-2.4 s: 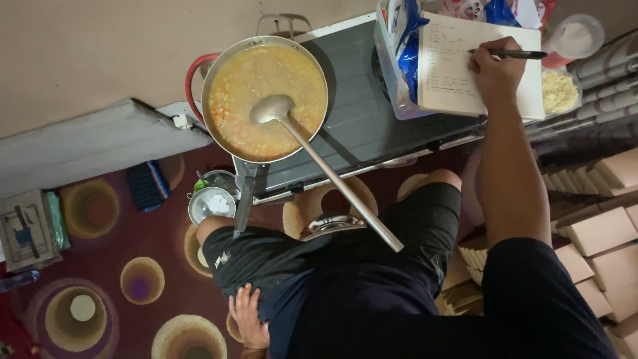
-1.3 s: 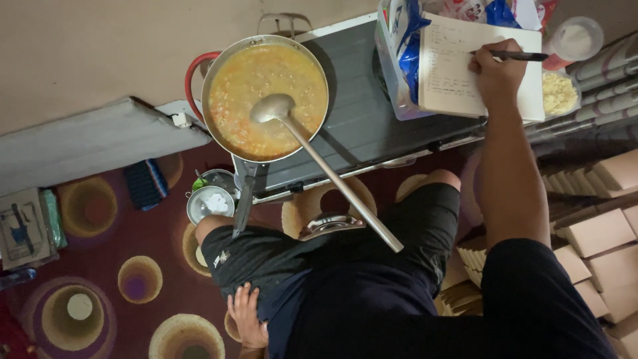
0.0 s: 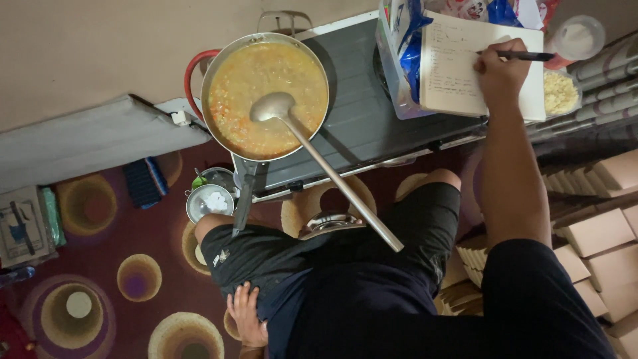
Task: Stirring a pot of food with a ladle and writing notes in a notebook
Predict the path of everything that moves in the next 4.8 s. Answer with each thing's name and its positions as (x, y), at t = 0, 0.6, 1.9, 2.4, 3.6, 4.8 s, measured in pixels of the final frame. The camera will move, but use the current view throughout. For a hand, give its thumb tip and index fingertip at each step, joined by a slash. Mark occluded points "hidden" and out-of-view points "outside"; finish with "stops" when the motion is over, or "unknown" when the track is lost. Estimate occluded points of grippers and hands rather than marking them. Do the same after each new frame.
black pen: (516, 55) (540, 56) (503, 49) (505, 49) (510, 50) (504, 52)
right hand: (486, 51)/(493, 54) (514, 46)/(521, 46) (475, 49)/(477, 48) (476, 47)/(481, 46) (486, 48)/(490, 49) (478, 50)/(482, 48)

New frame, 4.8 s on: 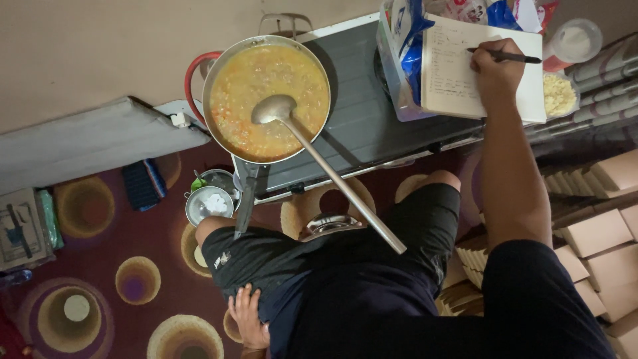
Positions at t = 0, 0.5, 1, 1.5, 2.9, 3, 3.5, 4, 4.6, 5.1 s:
black pen: (504, 55) (503, 54) (502, 54) (503, 55) (526, 57) (531, 59) (501, 70) (529, 67) (541, 60) (524, 59)
right hand: (478, 53)/(482, 50) (477, 51)/(479, 47) (476, 51)/(479, 48) (476, 50)/(480, 48) (502, 49)/(511, 49) (508, 47)/(514, 50) (473, 65)/(478, 62) (502, 57)/(510, 57) (512, 51)/(520, 52) (498, 53)/(504, 52)

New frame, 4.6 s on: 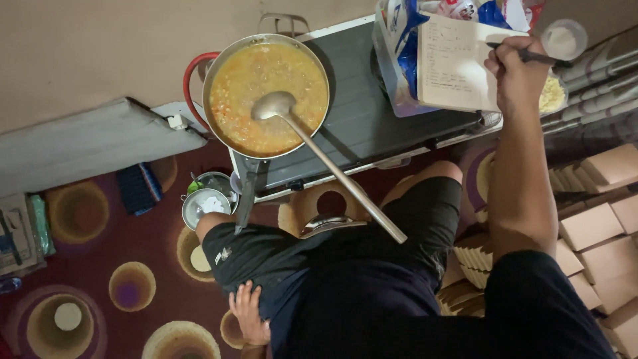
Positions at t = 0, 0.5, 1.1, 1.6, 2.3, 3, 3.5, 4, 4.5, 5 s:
black pen: (529, 55) (514, 54) (513, 56) (451, 101) (385, 149) (479, 123) (506, 51) (500, 53) stops
right hand: (501, 47)/(509, 47) (488, 49)/(494, 48) (486, 54)/(494, 49) (435, 129)/(436, 126) (381, 155)/(375, 155) (438, 141)/(438, 146) (473, 51)/(477, 48) (468, 56)/(472, 54) stops

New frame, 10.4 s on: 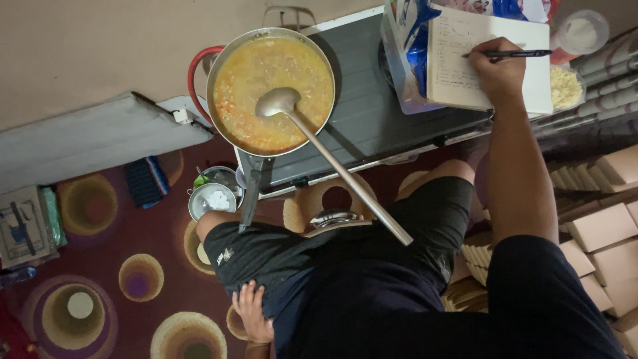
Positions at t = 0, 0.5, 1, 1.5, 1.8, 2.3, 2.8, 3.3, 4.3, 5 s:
black pen: (507, 54) (496, 55) stops
right hand: (473, 56)/(474, 51) (464, 57)/(464, 50) (461, 57)/(464, 49) (461, 57)/(464, 48) (461, 57)/(464, 48) (461, 57)/(464, 48) (462, 56)/(463, 49) (461, 55)/(463, 50) (461, 52)/(467, 50) (457, 56)/(463, 52)

